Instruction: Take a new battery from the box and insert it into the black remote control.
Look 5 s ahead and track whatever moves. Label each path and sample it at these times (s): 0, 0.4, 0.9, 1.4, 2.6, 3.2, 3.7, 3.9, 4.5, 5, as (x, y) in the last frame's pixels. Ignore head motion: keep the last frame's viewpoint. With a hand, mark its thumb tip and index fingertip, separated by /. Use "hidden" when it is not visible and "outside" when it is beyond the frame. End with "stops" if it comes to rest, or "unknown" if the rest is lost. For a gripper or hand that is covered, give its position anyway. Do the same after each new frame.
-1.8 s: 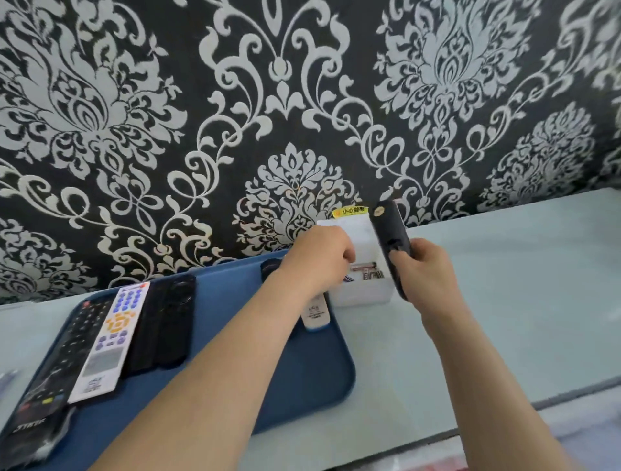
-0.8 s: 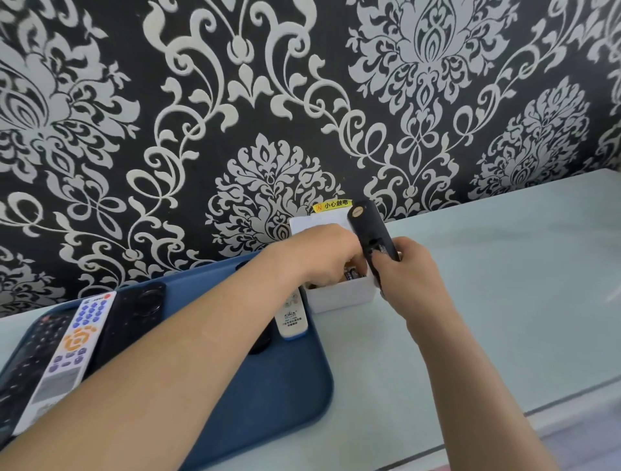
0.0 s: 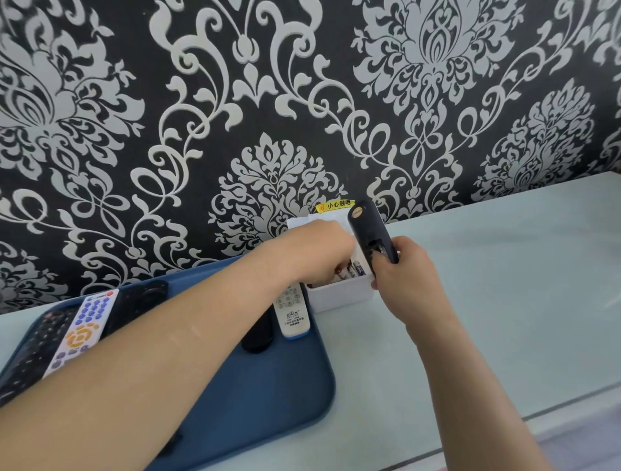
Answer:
black-backed remote with grey button face: (374, 244) (371, 244) (364, 222) (253, 236) (152, 276) (168, 260) (162, 259) (153, 261) (177, 262) (178, 259)
dark purple battery: hidden hidden (317, 241) (222, 253) (106, 286) (161, 276) (157, 280) (162, 278) (175, 272) (186, 267)
dark purple battery: hidden hidden (305, 216) (165, 249) (35, 320) hidden hidden hidden hidden (132, 297)
left hand: (324, 259)/(326, 271) (328, 276)/(355, 284) (309, 231)/(305, 217) (163, 243)/(176, 222) (111, 286)/(95, 275) (172, 310)/(167, 280) (167, 306)/(160, 272) (164, 298)/(161, 273) (157, 290)/(177, 273) (129, 309)/(125, 267)
right hand: (380, 252)/(374, 254) (375, 253)/(370, 258) (363, 227)/(354, 230) (223, 252)/(229, 239) (171, 248)/(134, 277) (180, 240)/(151, 256) (176, 238)/(141, 257) (172, 240)/(120, 277) (170, 280)/(152, 270) (175, 278)/(159, 261)

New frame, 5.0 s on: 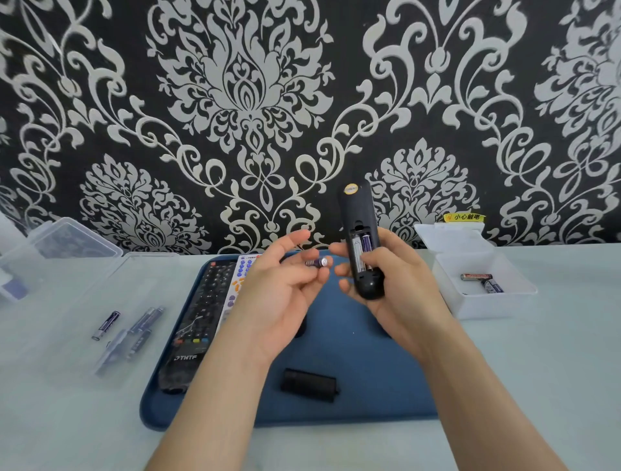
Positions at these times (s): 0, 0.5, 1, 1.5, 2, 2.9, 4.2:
black-backed remote with grey button face: (361, 238) (365, 244) (352, 245) (355, 244) (359, 247) (355, 260) (332, 267)
small black battery cover: (310, 385) (310, 385) (310, 385) (310, 385) (310, 385) (325, 337) (336, 276)
dark purple battery: (367, 247) (372, 253) (361, 263) (365, 261) (371, 262) (363, 270) hidden
dark purple battery: (316, 262) (332, 252) (353, 264) (352, 255) (362, 259) (354, 273) hidden
left hand: (314, 272)/(314, 237) (323, 248)/(323, 234) (348, 248)/(348, 232) (357, 264)/(356, 236) (363, 262)/(360, 239) (338, 338)/(338, 328) (327, 256)/(328, 235)
right hand: (356, 254)/(344, 237) (342, 249)/(348, 240) (368, 221)/(334, 235) (372, 227)/(339, 238) (374, 232)/(346, 231) (344, 266)/(339, 255) (351, 229)/(303, 265)

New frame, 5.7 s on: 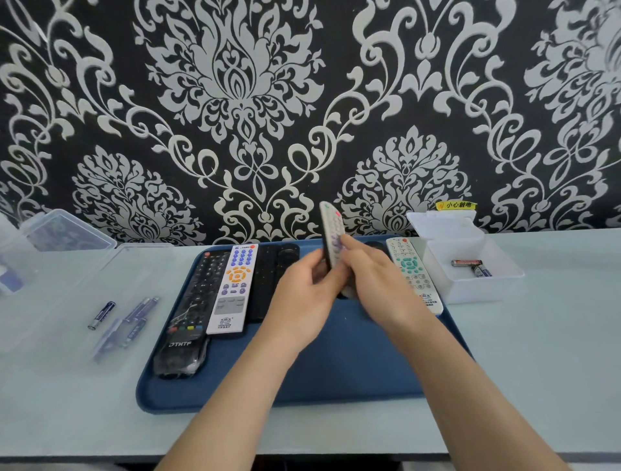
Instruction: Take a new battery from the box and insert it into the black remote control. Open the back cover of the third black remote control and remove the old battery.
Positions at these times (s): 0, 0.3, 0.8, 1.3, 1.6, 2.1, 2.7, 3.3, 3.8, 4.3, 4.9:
black-backed remote with grey button face: (334, 243) (340, 278) (368, 281) (363, 271) (350, 279) stops
slim black remote: (286, 267) (286, 267) (286, 267) (286, 267) (286, 267) (305, 278) (341, 241) (339, 239) (373, 239) (352, 238) (347, 237)
long curved black back cover: hidden hidden hidden hidden hidden hidden (338, 265) (345, 262) (311, 260) (344, 365) (344, 365)
blue and gold battery: hidden hidden hidden hidden hidden hidden hidden hidden (379, 270) (363, 272) (357, 273)
blue and gold battery: hidden hidden hidden hidden hidden hidden hidden hidden (370, 270) (354, 272) (350, 274)
left hand: (347, 259)/(356, 252) (340, 275)/(345, 264) (379, 294)/(357, 271) (348, 280)/(356, 266) (299, 290)/(301, 285) (300, 296)/(298, 264) (332, 256)/(327, 232) (368, 308)/(351, 227) (276, 234)/(299, 237) (336, 284)/(337, 266) (358, 292)/(348, 271)
right hand: (346, 250)/(325, 231) (352, 270)/(342, 250) (386, 299)/(374, 279) (374, 293)/(364, 287) (352, 288)/(345, 282) (363, 281)/(346, 280) (338, 242)/(310, 244) (345, 228)/(326, 228) (388, 220)/(358, 241) (366, 229)/(337, 245) (360, 225)/(339, 246)

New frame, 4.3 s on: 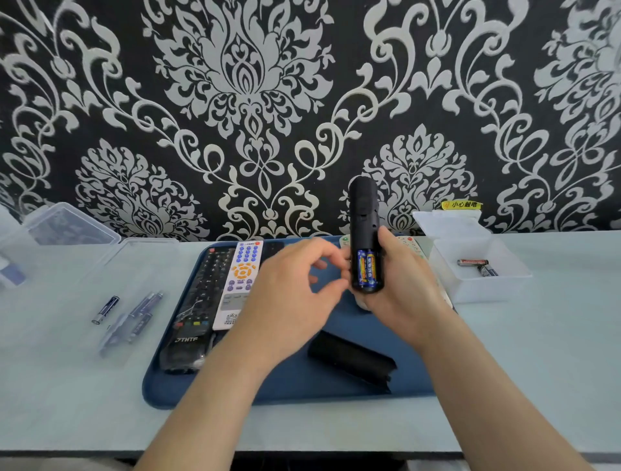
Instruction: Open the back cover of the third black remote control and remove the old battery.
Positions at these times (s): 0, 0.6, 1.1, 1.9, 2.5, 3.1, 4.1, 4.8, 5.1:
slim black remote: (366, 234) (363, 232) (358, 230) (359, 237) (338, 248) (350, 247) (342, 282) stops
blue and gold battery: (371, 269) (366, 270) (364, 273) (360, 273) (349, 279) (365, 223) (337, 245) stops
blue and gold battery: (362, 269) (358, 271) (356, 273) (352, 274) (340, 281) (374, 228) (347, 251) stops
left hand: (346, 280)/(347, 263) (366, 289)/(358, 267) (362, 275)/(366, 257) (363, 284)/(356, 258) (354, 294)/(346, 261) (354, 271)/(337, 243) (341, 259)/(335, 212) (345, 260)/(338, 216) (345, 260)/(343, 220)
right hand: (374, 226)/(345, 242) (369, 222)/(348, 243) (386, 205)/(328, 228) (382, 206)/(318, 246) (355, 224)/(313, 259) (350, 233)/(343, 240) (339, 238)/(315, 245) (342, 235)/(318, 245) (338, 250)/(322, 252)

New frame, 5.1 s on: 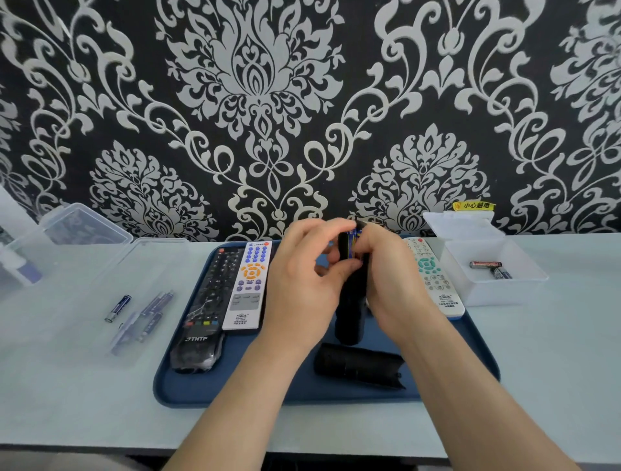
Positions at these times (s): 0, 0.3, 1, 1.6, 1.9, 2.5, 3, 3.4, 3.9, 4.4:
slim black remote: (351, 284) (350, 283) (351, 284) (351, 285) (343, 278) (323, 223) (324, 214) (340, 221) (356, 219) (322, 230)
blue and gold battery: (350, 245) (347, 245) (348, 247) (352, 244) (299, 226) (297, 242) (294, 256) (309, 262) (293, 266) (277, 271)
blue and gold battery: (357, 249) (355, 249) (356, 248) (355, 247) (355, 246) (344, 255) (335, 263) (339, 272) (355, 262) (283, 266)
left hand: (355, 262)/(353, 221) (352, 260)/(343, 231) (355, 261)/(346, 233) (351, 258)/(351, 235) (303, 222)/(309, 219) (322, 233)/(334, 258) (321, 232)/(343, 223) (334, 245)/(349, 234) (356, 266)/(354, 249) (282, 234)/(297, 230)
right hand: (348, 252)/(332, 253) (347, 234)/(330, 245) (348, 233)/(333, 246) (348, 247)/(342, 245) (351, 232)/(328, 229) (344, 227)/(349, 209) (329, 246)/(318, 249) (334, 253)/(311, 246) (343, 255)/(337, 244) (321, 247)/(308, 247)

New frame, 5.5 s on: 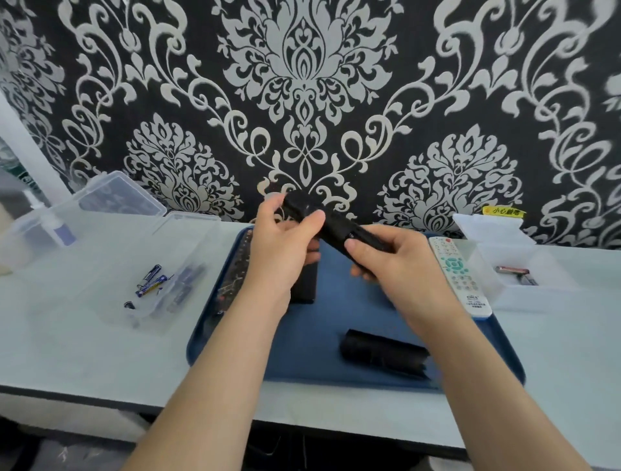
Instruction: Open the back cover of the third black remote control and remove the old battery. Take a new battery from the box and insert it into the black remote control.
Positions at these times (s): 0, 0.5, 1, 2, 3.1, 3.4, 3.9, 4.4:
slim black remote: (335, 229) (502, 233) (610, 272) (600, 274) (599, 284) (599, 288) stops
white plastic battery box with hinged lid: (522, 281) (522, 281) (522, 281) (521, 261) (515, 277) (519, 283) stops
left hand: (323, 212)/(293, 192) (451, 231)/(431, 261) (513, 262)/(516, 266) (514, 270)/(525, 262) (537, 281)/(525, 268) (547, 286)/(541, 282) (517, 278)/(530, 287) (521, 279)/(540, 283)
right hand: (348, 240)/(338, 237) (470, 220)/(477, 211) (595, 247)/(586, 268) (590, 260)/(578, 269) (581, 275)/(575, 278) (584, 280)/(578, 283) (582, 283)/(577, 288) (582, 283)/(575, 287)

